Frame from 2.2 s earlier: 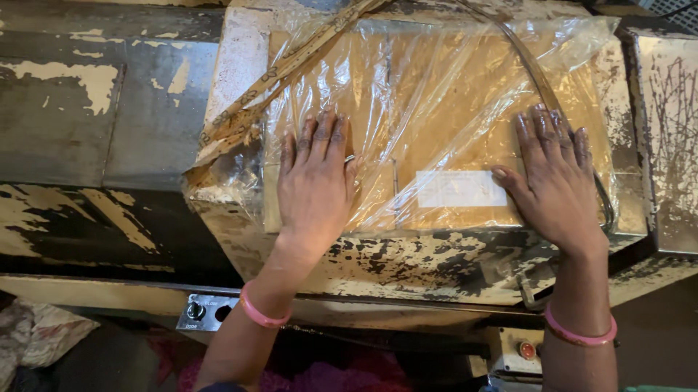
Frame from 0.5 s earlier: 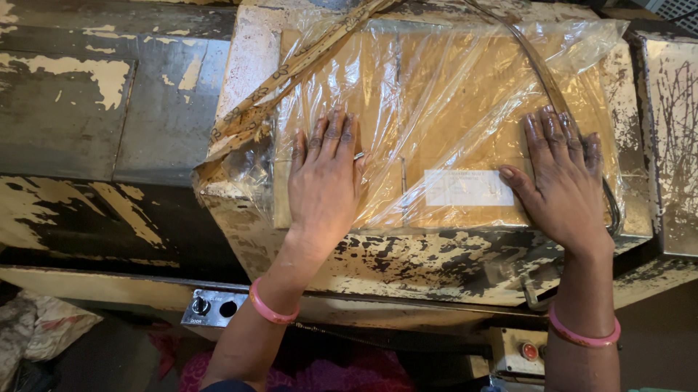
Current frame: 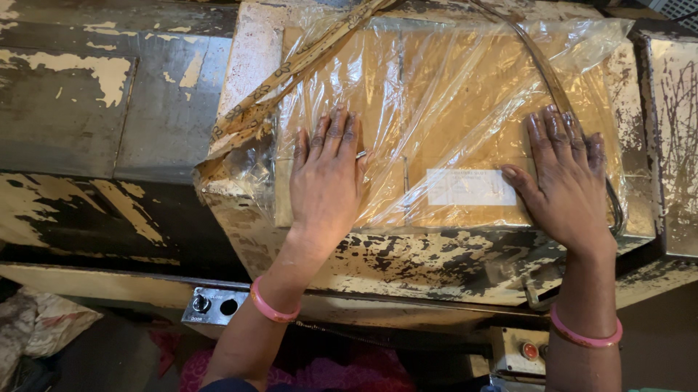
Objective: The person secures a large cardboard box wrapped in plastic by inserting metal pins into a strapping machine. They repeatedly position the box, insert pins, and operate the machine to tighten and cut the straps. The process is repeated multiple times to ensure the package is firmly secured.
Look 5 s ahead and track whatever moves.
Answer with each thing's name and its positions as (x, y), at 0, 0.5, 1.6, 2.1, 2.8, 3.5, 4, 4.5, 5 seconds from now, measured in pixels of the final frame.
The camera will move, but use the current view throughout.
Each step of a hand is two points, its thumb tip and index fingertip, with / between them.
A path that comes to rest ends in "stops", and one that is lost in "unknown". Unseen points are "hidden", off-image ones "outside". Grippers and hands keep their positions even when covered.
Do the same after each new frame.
steel pin: (361, 155) (361, 155) (360, 155) (360, 155) (359, 156) (359, 156) (358, 156) (356, 164) (445, 236)
left hand: (364, 157)/(349, 115) (365, 159)/(351, 116) (365, 157)/(351, 116) (362, 159)/(350, 118) (361, 161)/(349, 117) (360, 159)/(348, 117) (360, 161)/(347, 117) (362, 163)/(352, 126) (441, 266)/(452, 228)

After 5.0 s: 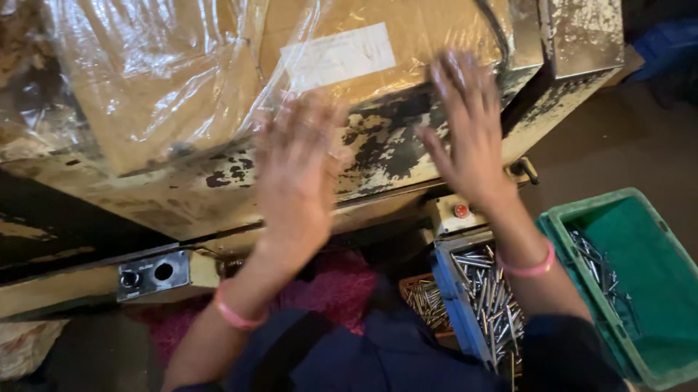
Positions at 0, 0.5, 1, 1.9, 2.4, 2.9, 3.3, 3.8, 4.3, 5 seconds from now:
sliding machine door topped with plastic-wrapped cardboard: (278, 49) (278, 49) (279, 51) outside outside outside stops
steel pin: (346, 119) (443, 162) (519, 196) (390, 133) (295, 29) (292, 15) (286, 24) hidden hidden hidden
steel pin: hidden hidden hidden hidden (260, 0) (266, 3) (270, 13) hidden hidden hidden
black rotary clamp switch: (130, 280) (130, 280) (130, 280) (130, 280) (130, 280) (130, 280) (130, 280) (149, 283) (163, 286) (166, 299)
left hand: (342, 150)/(340, 106) (471, 178)/(473, 153) (488, 138)/(483, 156) (229, 185)/(240, 207) (206, 210)/(220, 230) (210, 226)/(225, 234) (207, 229)/(221, 236) (204, 242)/(205, 235) (156, 284)/(147, 281) (176, 298)/(179, 293)
right hand: (418, 128)/(435, 69) (463, 207)/(459, 201) (526, 193)/(515, 186) (407, 126)/(394, 127) (280, 15)/(281, 14) outside outside outside outside outside/(258, 6)

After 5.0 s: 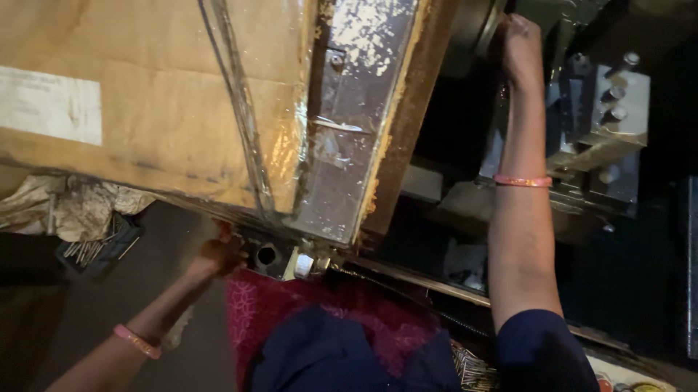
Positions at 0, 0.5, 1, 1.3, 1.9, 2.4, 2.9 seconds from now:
sliding machine door topped with plastic-wrapped cardboard: (76, 76) (76, 76) (76, 76) (186, 97) (325, 175) (510, 309) (550, 333)
steel pin: hidden hidden hidden (456, 180) (581, 349) outside outside
black rotary clamp switch: (241, 252) (241, 245) (244, 256) (247, 265) (254, 289) stops
left hand: (249, 253)/(253, 248) (245, 242)/(222, 226) (263, 246)/(248, 244) (298, 266)/(281, 234) (374, 290)/(320, 240) outside/(554, 326) outside/(691, 363)
right hand: (506, 8)/(488, 13) (507, 4)/(497, 22) (455, 98)/(458, 93) (459, 189)/(456, 179) (571, 354)/(572, 341) outside outside

